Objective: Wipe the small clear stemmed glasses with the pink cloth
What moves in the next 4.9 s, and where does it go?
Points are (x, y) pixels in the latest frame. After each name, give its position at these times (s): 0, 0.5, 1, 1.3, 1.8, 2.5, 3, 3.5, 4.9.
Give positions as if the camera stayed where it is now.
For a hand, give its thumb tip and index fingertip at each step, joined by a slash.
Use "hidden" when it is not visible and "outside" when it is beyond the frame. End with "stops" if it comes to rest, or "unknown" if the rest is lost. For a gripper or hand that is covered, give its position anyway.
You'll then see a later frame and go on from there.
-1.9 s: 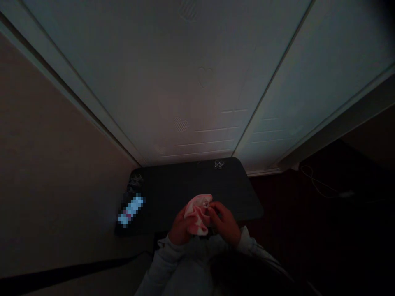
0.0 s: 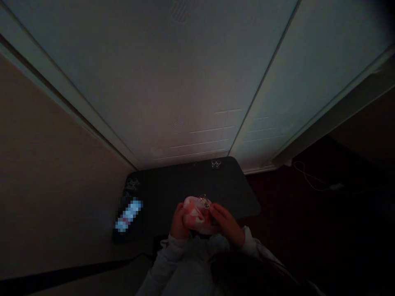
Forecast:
pink and white striped cloth: (195, 214) (190, 208) (199, 212) (200, 210) (199, 212) (202, 208) (203, 209) (193, 208) (201, 213)
small clear stemmed glass: (206, 204) (214, 204) (206, 213) (204, 211) (199, 216) (205, 212) (205, 214) (198, 214) (206, 211)
left hand: (189, 207)/(189, 208) (196, 212)/(192, 218) (194, 211)/(195, 210) (196, 216)/(196, 210) (199, 217)/(200, 224) (201, 212)/(197, 202) (199, 213)/(198, 203) (190, 214)/(187, 202) (199, 216)/(198, 208)
right hand: (210, 207)/(209, 218) (218, 208)/(215, 217) (210, 214)/(209, 225) (209, 214)/(207, 223) (204, 216)/(204, 229) (209, 219)/(205, 215) (213, 212)/(210, 225) (202, 218)/(201, 220) (215, 212)/(214, 215)

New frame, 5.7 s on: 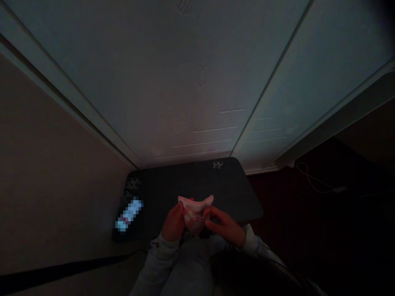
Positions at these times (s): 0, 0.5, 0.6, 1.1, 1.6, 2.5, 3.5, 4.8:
pink and white striped cloth: (194, 212) (197, 223) (198, 225) (201, 237) (199, 237) (199, 218) (212, 226) (217, 227)
small clear stemmed glass: (198, 217) (203, 219) (204, 221) (210, 224) (206, 225) (209, 205) (208, 217) (206, 218)
right hand: (205, 222)/(204, 221) (207, 222)/(205, 217) (208, 224)/(206, 218) (213, 230)/(210, 222) (212, 233)/(211, 226) (214, 210)/(213, 206) (214, 217)/(211, 213) (212, 222)/(216, 221)

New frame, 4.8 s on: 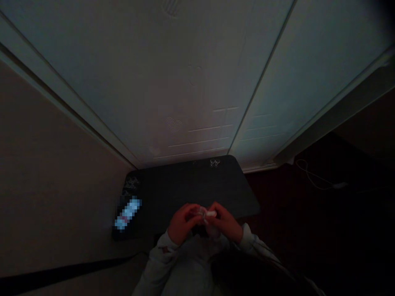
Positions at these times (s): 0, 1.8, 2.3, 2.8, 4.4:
pink and white striped cloth: (211, 222) (194, 212) (210, 228) (203, 209) hidden
small clear stemmed glass: (201, 213) (188, 213) (203, 223) (200, 212) (200, 215)
left hand: (200, 217)/(201, 208) (192, 219)/(191, 210) (207, 230)/(208, 218) (201, 215)/(199, 206) (203, 219)/(199, 211)
right hand: (206, 217)/(210, 216) (198, 219)/(201, 216) (204, 231)/(201, 229) (206, 217)/(203, 210) unknown

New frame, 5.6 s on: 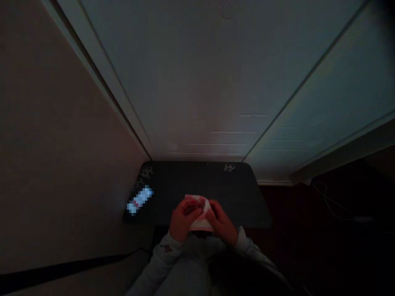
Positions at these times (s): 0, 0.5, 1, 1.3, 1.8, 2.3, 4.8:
pink and white striped cloth: (200, 214) (207, 214) (222, 204) (223, 203) (217, 206) (213, 207) hidden
small clear stemmed glass: (197, 206) (207, 203) (219, 205) (215, 204) (210, 203) (207, 204) hidden
left hand: (200, 210)/(197, 203) (205, 206)/(209, 200) (220, 204)/(217, 201) (216, 203)/(213, 200) (208, 208)/(204, 198) (205, 209)/(205, 199) (221, 215)/(225, 205)
right hand: (207, 211)/(202, 203) (206, 213)/(203, 202) (224, 210)/(224, 196) (225, 209)/(226, 196) (220, 212)/(221, 197) (217, 209)/(215, 198) unknown

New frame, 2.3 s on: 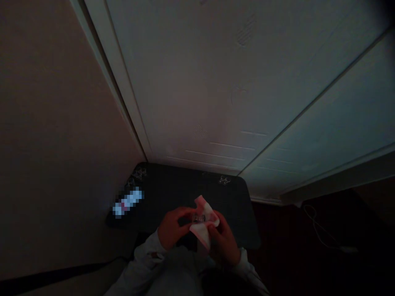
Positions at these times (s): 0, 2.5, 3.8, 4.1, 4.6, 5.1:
small clear stemmed glass: (199, 218) hidden (211, 238) (213, 236) (211, 236) (201, 218)
left hand: (196, 224)/(197, 213) (212, 232)/(218, 223) (214, 244)/(215, 233) (215, 243)/(218, 231) (216, 241)/(213, 234) (203, 223)/(201, 215)

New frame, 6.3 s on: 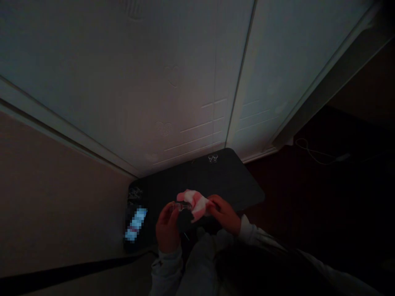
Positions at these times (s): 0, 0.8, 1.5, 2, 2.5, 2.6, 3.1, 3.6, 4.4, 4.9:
pink and white striped cloth: (194, 203) (199, 209) (205, 212) (204, 214) (203, 212) (203, 212) (204, 212) (205, 207) (207, 222) (207, 217)
small clear stemmed glass: (182, 206) (188, 213) (202, 215) (193, 210) (193, 212) (194, 212) (197, 213) (200, 211) (195, 213) (195, 209)
left hand: (176, 208)/(173, 204) (193, 215)/(187, 207) (205, 222)/(204, 213) (189, 211)/(184, 203) (195, 217)/(191, 207) (195, 217)/(191, 208) (200, 217)/(195, 207) (205, 218)/(201, 207) (199, 214)/(197, 208) (197, 212)/(190, 203)
right hand: (208, 205)/(205, 206) (204, 209)/(205, 205) (204, 206)/(205, 209) (206, 207)/(205, 208) (209, 203)/(202, 206) (209, 203)/(203, 206) (205, 209)/(201, 207) (206, 209)/(203, 208) (204, 223)/(199, 221) (204, 213)/(201, 215)

